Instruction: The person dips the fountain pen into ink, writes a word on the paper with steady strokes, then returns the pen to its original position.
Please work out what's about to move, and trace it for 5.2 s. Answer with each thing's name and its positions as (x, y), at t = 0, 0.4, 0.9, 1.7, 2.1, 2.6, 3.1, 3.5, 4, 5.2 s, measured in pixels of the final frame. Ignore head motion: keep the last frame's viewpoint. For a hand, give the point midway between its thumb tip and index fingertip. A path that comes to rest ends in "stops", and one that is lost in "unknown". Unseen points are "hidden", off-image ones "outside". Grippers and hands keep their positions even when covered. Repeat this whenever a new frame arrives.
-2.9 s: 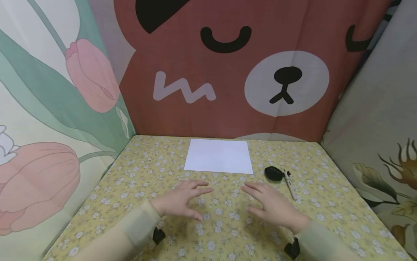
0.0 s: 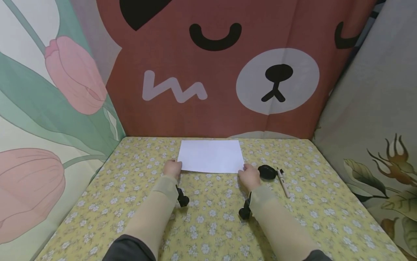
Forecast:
white sheet of paper: (210, 156) (210, 156) (210, 160) (211, 169) (214, 174) (217, 178) stops
left hand: (178, 163) (178, 166) (178, 169) (179, 178) (181, 185) (184, 190) (185, 193) (185, 189) (190, 188) (196, 192)
right hand: (244, 168) (246, 167) (246, 170) (249, 180) (252, 185) (255, 191) (258, 193) (258, 194) (258, 194) (272, 181)

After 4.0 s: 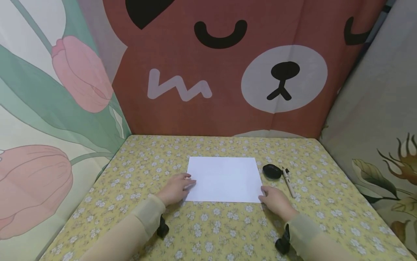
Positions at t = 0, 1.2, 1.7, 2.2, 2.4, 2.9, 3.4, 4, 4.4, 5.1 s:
beige fountain pen: (288, 183) (288, 183) (288, 183) (288, 182) (288, 182) (286, 178) (285, 177) stops
right hand: (263, 193) (277, 181) (294, 181) (291, 187) (291, 186) (290, 181) (286, 179) (284, 178) stops

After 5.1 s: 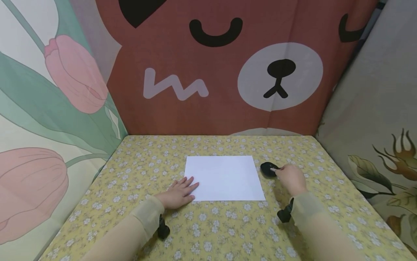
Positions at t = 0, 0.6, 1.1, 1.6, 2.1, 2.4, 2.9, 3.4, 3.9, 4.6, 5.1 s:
beige fountain pen: (282, 173) (282, 170) (281, 167) (280, 164) (281, 165) (282, 167) (264, 165) (244, 165) (237, 166) (235, 168) (230, 171)
right hand: (279, 177) (279, 171) (280, 166) (277, 163) (275, 163) (279, 164) (260, 162) (238, 162) (230, 164) (226, 169) (223, 173)

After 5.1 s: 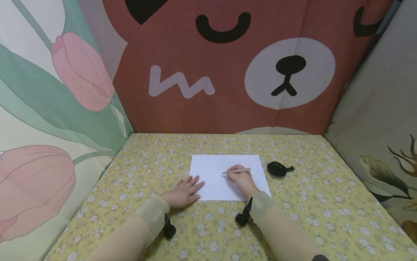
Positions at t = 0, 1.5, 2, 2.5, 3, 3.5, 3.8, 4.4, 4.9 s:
beige fountain pen: (237, 171) (234, 171) (238, 171) (242, 171) (247, 171) (249, 172) (251, 171) (244, 169) (240, 167)
right hand: (228, 173) (226, 174) (230, 174) (234, 174) (239, 174) (242, 174) (244, 172) (235, 169) (232, 168)

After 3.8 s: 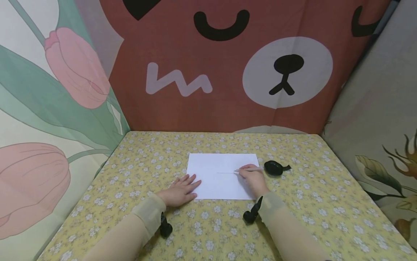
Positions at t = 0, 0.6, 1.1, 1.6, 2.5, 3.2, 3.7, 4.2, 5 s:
beige fountain pen: (248, 170) (241, 167) (237, 166) (237, 166) (237, 169) (237, 172) (236, 175) (234, 178) (238, 174)
right hand: (241, 171) (233, 168) (229, 167) (228, 167) (229, 170) (229, 175) (228, 178) (227, 181) (229, 176)

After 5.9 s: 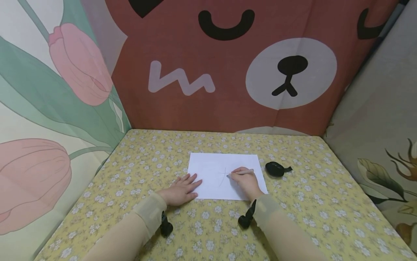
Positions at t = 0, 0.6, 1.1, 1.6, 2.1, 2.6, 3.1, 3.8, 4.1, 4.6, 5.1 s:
beige fountain pen: (240, 173) (242, 175) (244, 177) (247, 179) (249, 181) (250, 181) (252, 180) (252, 177) (253, 177) (257, 173) (264, 170)
right hand: (232, 175) (234, 178) (236, 180) (239, 183) (242, 185) (244, 186) (244, 182) (243, 178) (246, 175) (252, 171) (260, 169)

